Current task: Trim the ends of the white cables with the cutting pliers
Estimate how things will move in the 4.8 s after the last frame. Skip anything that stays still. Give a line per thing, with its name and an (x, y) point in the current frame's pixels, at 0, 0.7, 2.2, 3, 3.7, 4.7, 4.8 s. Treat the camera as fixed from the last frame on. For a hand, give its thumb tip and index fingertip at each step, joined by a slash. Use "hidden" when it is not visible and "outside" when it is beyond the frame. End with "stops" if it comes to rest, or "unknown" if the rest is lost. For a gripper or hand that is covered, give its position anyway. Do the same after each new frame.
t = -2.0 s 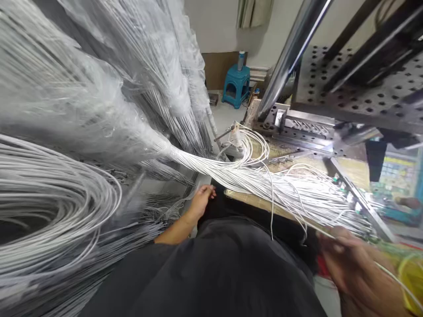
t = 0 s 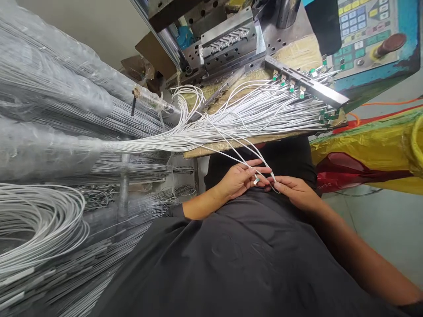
white cable with connector: (235, 159) (230, 172) (224, 169) (228, 163) (228, 162) (233, 161) (234, 162)
white cable with connector: (242, 159) (236, 161) (217, 153) (217, 144) (227, 153) (237, 154) (238, 155)
pair of white cables: (260, 157) (266, 163) (248, 150) (246, 145) (255, 153) (260, 155) (260, 155)
left hand: (259, 169)/(263, 163) (256, 178)/(259, 167) (241, 161)/(241, 164) (242, 151)/(245, 154) (247, 163)/(248, 165) (258, 168)/(258, 170) (258, 168)/(258, 171)
right hand: (272, 184)/(264, 185) (287, 197)/(281, 193) (260, 200)/(254, 198) (257, 197)/(251, 195) (265, 192)/(261, 191) (268, 189)/(261, 185) (268, 189)/(261, 186)

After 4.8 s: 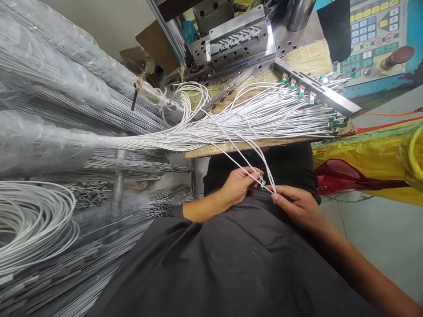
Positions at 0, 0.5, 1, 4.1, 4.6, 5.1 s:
cutting pliers: hidden hidden hidden (325, 195) (280, 174) (281, 166)
white cable with connector: (238, 165) (247, 169) (249, 170) (235, 161) (233, 167) (226, 168)
white cable with connector: (245, 158) (252, 164) (257, 167) (242, 157) (243, 160) (241, 162)
pair of white cables: (264, 159) (265, 161) (264, 166) (253, 153) (255, 157) (262, 159)
left hand: (264, 173)/(262, 175) (263, 181)/(263, 161) (277, 172)/(274, 172) (262, 167)/(263, 168) (265, 172)/(266, 171) (253, 178)/(258, 173)
right hand: (272, 194)/(264, 190) (282, 187)/(267, 184) (313, 194)/(282, 192) (309, 203)/(309, 190) (260, 186)/(268, 176) (264, 179)/(271, 170)

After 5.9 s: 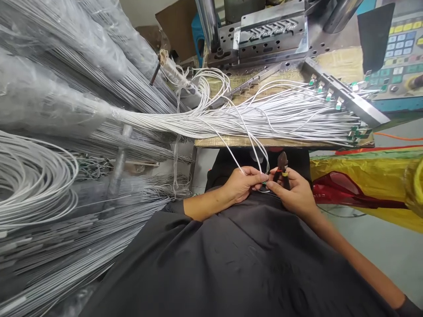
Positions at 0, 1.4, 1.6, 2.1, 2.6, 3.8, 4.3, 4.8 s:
cutting pliers: (283, 170) (288, 176) (289, 177) (287, 177) (286, 177) (281, 177) (292, 174) (296, 183)
white cable with connector: (237, 163) (224, 145) (224, 146) (223, 147) stops
white cable with connector: (256, 157) (238, 135) (237, 137) (236, 138) (235, 138) stops
pair of white cables: (265, 156) (261, 146) stops
left hand: (273, 175)/(263, 178) (261, 172)/(265, 172) (259, 173)/(264, 172) (258, 174)/(263, 174) (258, 174)/(262, 175) (256, 172)/(258, 175) (254, 169)/(256, 169) (255, 175)/(259, 173)
right hand: (265, 183)/(271, 174) (294, 183)/(288, 163) (296, 182)/(289, 165) (295, 181)/(289, 166) (296, 179)/(288, 168) (298, 179)/(286, 168) (296, 179)/(292, 161) (297, 191)/(290, 172)

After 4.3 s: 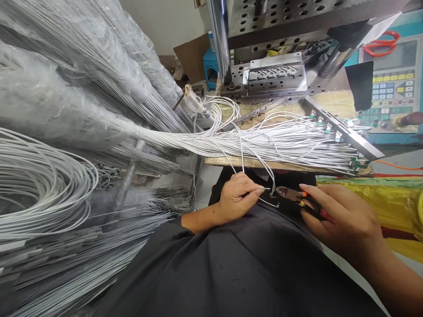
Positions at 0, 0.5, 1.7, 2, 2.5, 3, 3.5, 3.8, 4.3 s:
cutting pliers: (299, 199) (303, 207) (291, 211) (290, 210) (288, 210) (279, 207) (274, 207) (275, 206) (270, 198)
white cable with connector: (243, 161) (244, 163) (247, 166) (247, 166) (246, 167) (255, 169) stops
left hand: (263, 191)/(265, 192) (265, 197)/(268, 195) (262, 204)/(268, 204) (261, 203)/(266, 203) (261, 203)/(264, 197) (263, 199)/(259, 187) (256, 199)/(260, 188) (256, 198)/(257, 184) (252, 197)/(252, 182)
right hand: (303, 203)/(299, 187) (304, 215)/(297, 196) (303, 215)/(282, 201) (297, 215)/(282, 202) (295, 216)/(281, 205) (287, 213)/(278, 198) (279, 217)/(273, 199) (282, 216)/(274, 196) (278, 206)/(272, 188)

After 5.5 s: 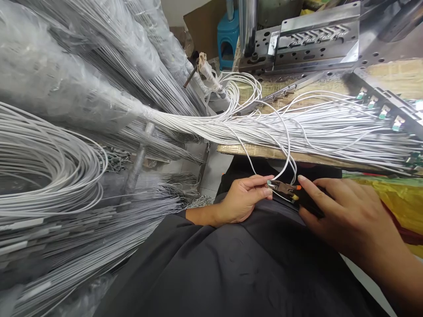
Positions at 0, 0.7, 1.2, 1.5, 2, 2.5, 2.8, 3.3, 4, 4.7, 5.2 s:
cutting pliers: (293, 192) (292, 191) (298, 195) (298, 198) (294, 202) (290, 202) (289, 202) (290, 206) (295, 204) (303, 209) (315, 214)
white cable with connector: (251, 163) (250, 163) (251, 165) (253, 166) (253, 166) (252, 166) (251, 165) (252, 164) (253, 165) (255, 167) (259, 168)
white cable with connector: (288, 158) (287, 158) (283, 157) (280, 158) (278, 159) (277, 158) (277, 157) (280, 158) (279, 158) (283, 163) (285, 164)
left hand: (277, 192)/(275, 176) (277, 194)/(274, 176) (276, 192)/(273, 179) (277, 194)/(274, 184) (276, 195)/(275, 185) (273, 194)/(270, 182) (275, 194)/(270, 181) (275, 196)/(272, 184) (280, 199)/(274, 188) (281, 201)/(281, 195) (289, 199)/(288, 197)
right hand: (304, 198)/(299, 180) (301, 197)/(296, 180) (309, 199)/(303, 184) (309, 202)/(302, 186) (301, 208)/(299, 188) (293, 209)/(291, 190) (292, 208)/(285, 193) (289, 211)/(279, 199) (302, 209)/(301, 194) (308, 216)/(303, 195) (324, 224)/(321, 204)

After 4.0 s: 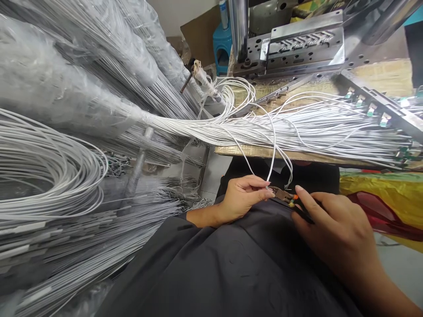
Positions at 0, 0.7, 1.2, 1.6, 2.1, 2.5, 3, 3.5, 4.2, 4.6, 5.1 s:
cutting pliers: (291, 201) (300, 206) (311, 210) (315, 209) (318, 210) (314, 210) (312, 211) (308, 209) (346, 209) (319, 197) (320, 188)
white cable with connector: (249, 165) (251, 166) (254, 167) (257, 170) (259, 171) (257, 171) (258, 171) (260, 171) stops
white cable with connector: (274, 157) (277, 161) (279, 162) (280, 166) (278, 164) (277, 164) (275, 163) (272, 162) (278, 163) (279, 164) (275, 164)
left hand: (276, 197)/(270, 186) (277, 198)/(276, 192) (285, 196)/(283, 194) (295, 193)/(287, 191) (295, 190)/(287, 189) (295, 191)/(286, 190) (294, 190)/(286, 191) (290, 189)/(282, 189) (287, 188)/(280, 193) (292, 191)/(284, 198) (292, 195)/(290, 193)
right hand: (298, 207)/(297, 191) (305, 213)/(299, 192) (321, 220)/(316, 200) (327, 219)/(319, 201) (331, 219)/(325, 202) (328, 219)/(321, 201) (322, 219)/(316, 201) (316, 221)/(309, 199) (321, 213)/(324, 207) (293, 203)/(298, 198) (291, 198)/(298, 195)

